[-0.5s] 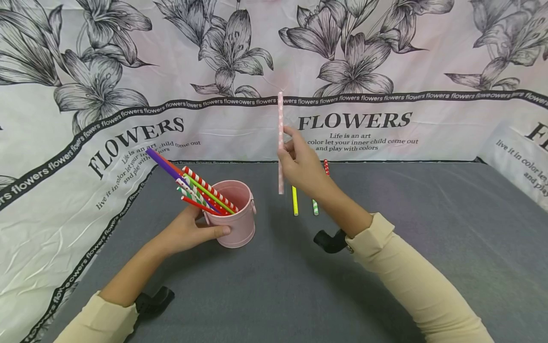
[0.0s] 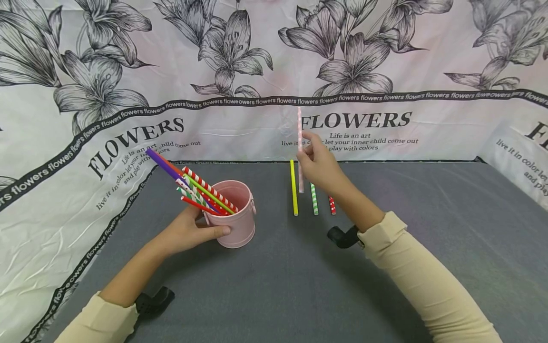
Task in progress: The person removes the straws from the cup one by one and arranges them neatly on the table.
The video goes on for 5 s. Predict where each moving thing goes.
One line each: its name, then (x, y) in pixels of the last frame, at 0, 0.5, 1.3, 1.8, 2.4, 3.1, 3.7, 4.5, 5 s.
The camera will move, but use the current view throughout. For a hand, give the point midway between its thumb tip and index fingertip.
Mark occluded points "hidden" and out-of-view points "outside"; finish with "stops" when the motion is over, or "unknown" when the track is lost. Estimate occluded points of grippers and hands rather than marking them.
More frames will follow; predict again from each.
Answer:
pink patterned straw: (301, 150) (318, 158) (337, 170) (345, 177) (348, 185) stops
right hand: (303, 143) (321, 151) (339, 164) (347, 172) (350, 178) (350, 181) (322, 169) (248, 177) (216, 198)

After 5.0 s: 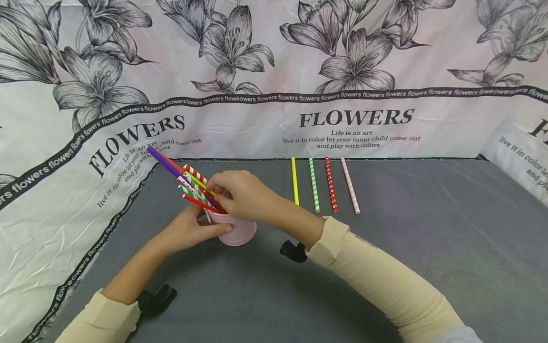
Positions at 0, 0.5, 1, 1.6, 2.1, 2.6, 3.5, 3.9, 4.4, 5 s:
red straw with small white stars: (204, 190) (204, 190) (204, 190) (207, 188) (215, 176) (221, 167) (245, 148) (255, 143) (273, 148) (297, 152)
right hand: (217, 196) (216, 198) (220, 204) (220, 199) (221, 185) (226, 178) (248, 145) (258, 140) (274, 142) (299, 145)

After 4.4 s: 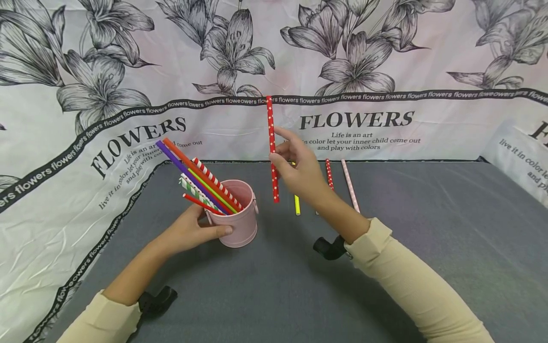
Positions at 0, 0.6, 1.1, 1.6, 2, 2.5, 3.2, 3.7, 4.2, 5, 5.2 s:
red straw with small white stars: (273, 150) (298, 154) (319, 156) (338, 162) (350, 170) (360, 175) (366, 180) (370, 185) (371, 187) (372, 192) (372, 192)
right hand: (275, 144) (299, 147) (321, 149) (339, 155) (351, 161) (361, 167) (364, 173) (369, 178) (371, 182) (370, 175) (366, 171)

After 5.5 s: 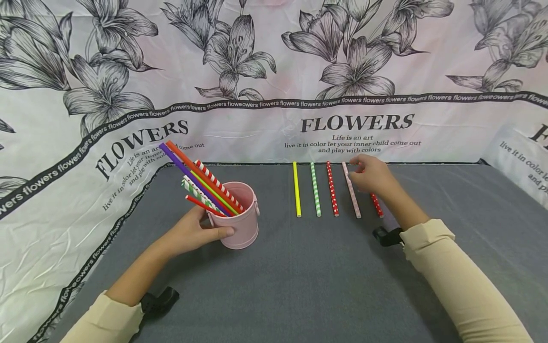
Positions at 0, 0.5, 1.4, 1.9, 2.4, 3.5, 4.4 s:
red and white striped straw: (221, 187) (221, 187) (221, 187) (221, 187) (217, 189) (217, 180) (211, 167)
right hand: (353, 169) (323, 172) (247, 182) (229, 198) (228, 198) (224, 189) (219, 181)

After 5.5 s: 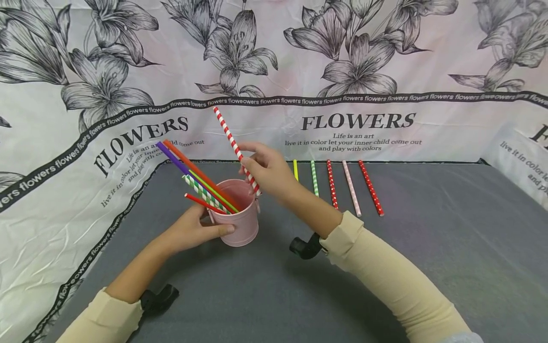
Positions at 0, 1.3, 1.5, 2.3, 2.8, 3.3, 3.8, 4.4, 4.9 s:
red and white striped straw: (237, 152) (288, 167) (296, 169) (340, 166) (355, 167) (368, 172) (379, 180) (386, 189) (389, 188)
right hand: (243, 154) (294, 170) (302, 171) (342, 166) (358, 166) (371, 171) (381, 178) (387, 187) (391, 188)

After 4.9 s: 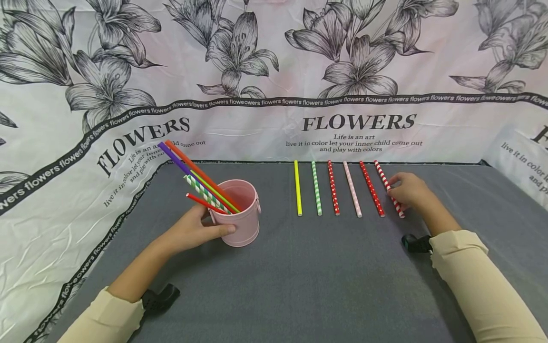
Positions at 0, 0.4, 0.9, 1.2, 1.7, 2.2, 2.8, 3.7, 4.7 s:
orange straw: (204, 176) (204, 176) (204, 176) (204, 176) (204, 176) (204, 176) (204, 176) (205, 174) (210, 159)
right hand: (392, 189) (391, 190) (381, 182) (355, 176) (307, 179) (249, 184) (225, 195) (225, 192) (226, 184)

